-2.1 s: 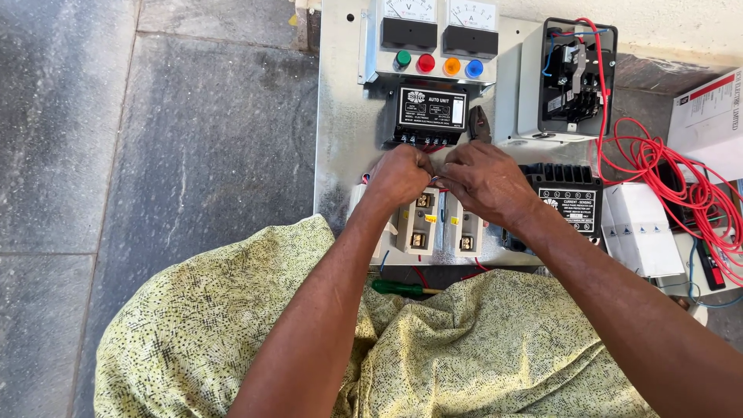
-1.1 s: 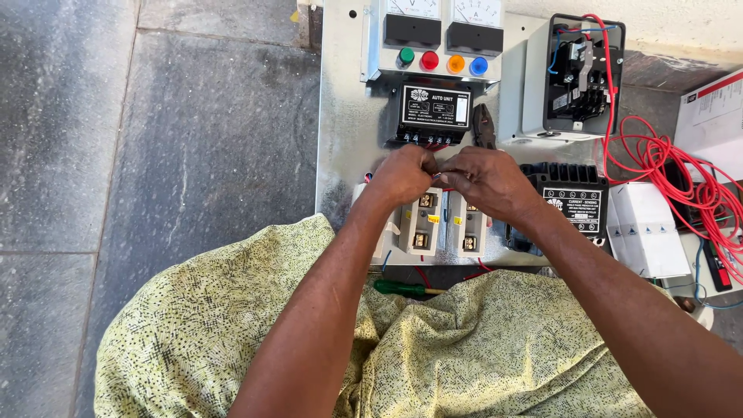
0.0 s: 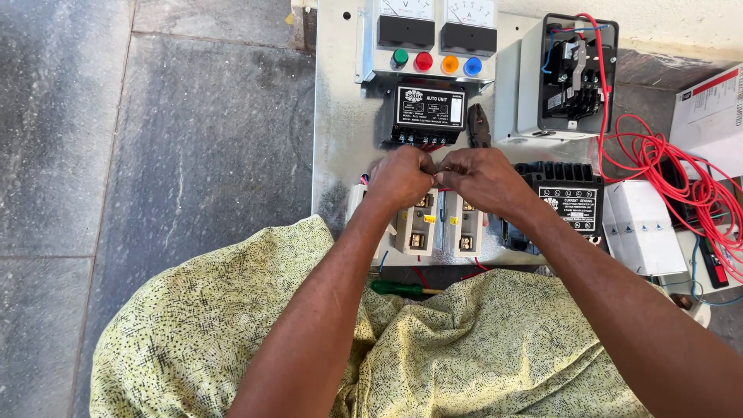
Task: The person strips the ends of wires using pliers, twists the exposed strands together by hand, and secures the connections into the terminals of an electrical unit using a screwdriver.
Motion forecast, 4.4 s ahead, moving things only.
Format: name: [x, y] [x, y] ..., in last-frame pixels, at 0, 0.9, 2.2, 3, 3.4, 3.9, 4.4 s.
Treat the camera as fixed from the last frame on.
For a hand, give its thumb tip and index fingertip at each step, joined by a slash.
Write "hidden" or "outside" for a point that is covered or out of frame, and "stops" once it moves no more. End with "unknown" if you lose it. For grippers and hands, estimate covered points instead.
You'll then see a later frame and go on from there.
right hand: [441, 178]/[440, 175] [441, 196]/[437, 170] [462, 192]/[445, 175] [449, 170]/[442, 190] [445, 198]/[444, 169] [449, 177]/[448, 197] [455, 194]/[445, 170]

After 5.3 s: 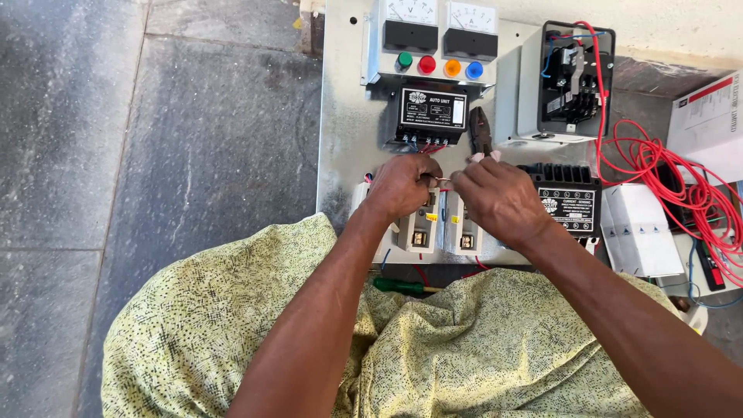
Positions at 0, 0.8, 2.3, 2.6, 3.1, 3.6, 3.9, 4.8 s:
right hand: [465, 185]/[458, 177] [460, 183]/[461, 202] [455, 179]/[450, 171] [450, 174]/[450, 167] [452, 183]/[448, 171] [451, 166]/[443, 188] [454, 186]/[447, 177] [458, 186]/[451, 174]

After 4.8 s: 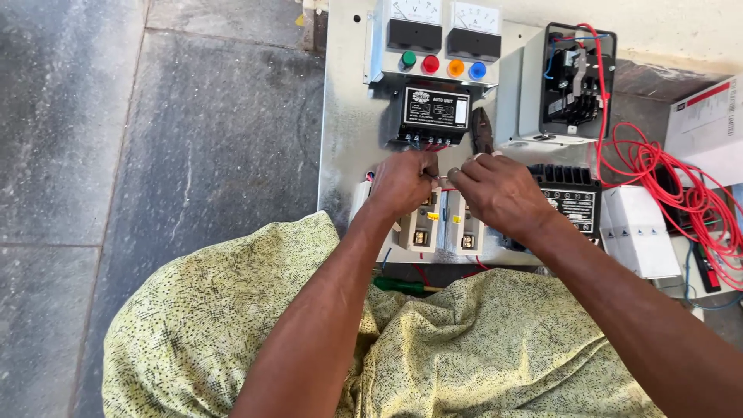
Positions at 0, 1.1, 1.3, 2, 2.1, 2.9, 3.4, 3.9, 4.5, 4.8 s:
pink-handled pliers: [483, 144] [483, 144] [483, 144] [561, 150] [541, 194] [503, 214] [489, 243] [508, 211] [495, 217] [485, 236]
left hand: [432, 181]/[434, 176] [430, 182]/[433, 175] [425, 179]/[433, 177] [430, 175]/[433, 174] [430, 179]/[433, 181] [431, 187]/[439, 186] stops
right hand: [461, 186]/[454, 174] [507, 139]/[497, 164] [485, 156]/[507, 139] [573, 166]/[537, 158] [526, 217]/[506, 191] [528, 247]/[531, 203] [495, 262]/[466, 260] [532, 254]/[533, 198] [522, 252]/[528, 221] [496, 252]/[462, 247]

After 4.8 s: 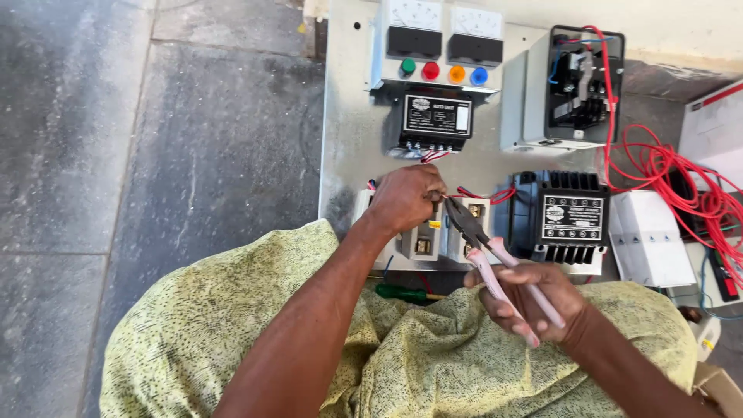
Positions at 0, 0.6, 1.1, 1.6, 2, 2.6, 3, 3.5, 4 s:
pink-handled pliers: [484, 248] [500, 242] [484, 238] [523, 231] [492, 221] [481, 247] [512, 252] [492, 233] [519, 255]
right hand: [497, 264]/[464, 258] [521, 283]/[527, 229] [494, 264]/[489, 254] [537, 275]/[544, 223] [527, 257]/[531, 208] [493, 267]/[457, 257] [524, 291]/[535, 237] [516, 273]/[526, 240] [511, 295]/[514, 267]

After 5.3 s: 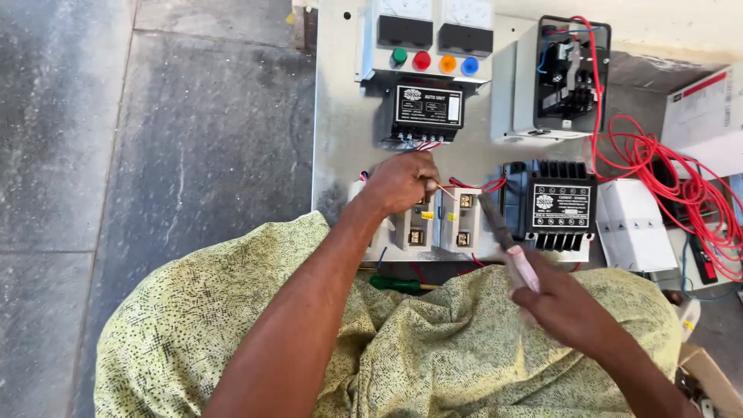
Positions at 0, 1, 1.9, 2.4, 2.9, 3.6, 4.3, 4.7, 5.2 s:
pink-handled pliers: [510, 245] [510, 250] [519, 240] [499, 136] [487, 146] stops
bunch of thin wires with stripped copper ends: [440, 187] [442, 186] [446, 183] [442, 172] stops
right hand: [506, 288]/[516, 252] [510, 295]/[501, 285] [526, 271]/[497, 258] [492, 154]/[517, 140] [475, 168]/[505, 147] [462, 175]/[463, 191] [456, 185]/[460, 182] [462, 182]/[466, 166] [458, 183]/[458, 187]

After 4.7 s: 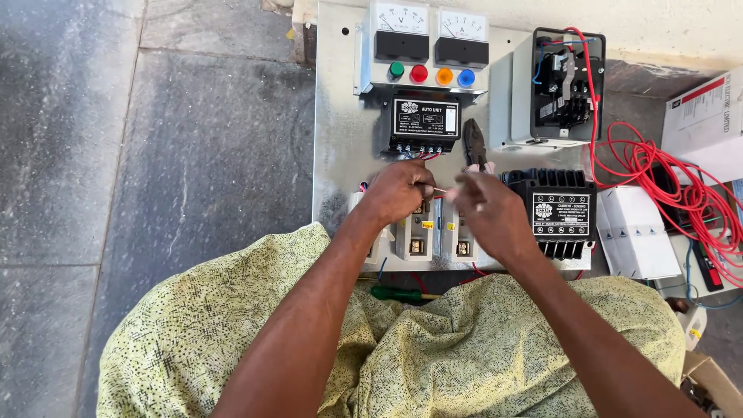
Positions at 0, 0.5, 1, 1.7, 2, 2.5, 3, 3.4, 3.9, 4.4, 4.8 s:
pink-handled pliers: [478, 164] [478, 164] [478, 164] [478, 164] [476, 162] [541, 136] [528, 220] [494, 208] [479, 244] [504, 213] [492, 211]
left hand: [427, 192]/[434, 191] [425, 190]/[430, 185] [421, 188]/[431, 182] [419, 179]/[428, 178] [429, 179]/[434, 183] [431, 180]/[434, 180] [424, 179]/[430, 188] [426, 182]/[432, 188] stops
right hand: [454, 194]/[458, 177] [452, 194]/[452, 199] [441, 203]/[441, 182] [494, 149]/[505, 149] [464, 177]/[492, 152] [540, 131]/[521, 136] [555, 258]/[549, 203] [535, 235]/[537, 195] [499, 267]/[460, 258] [537, 251]/[538, 194] [525, 234]/[537, 209]

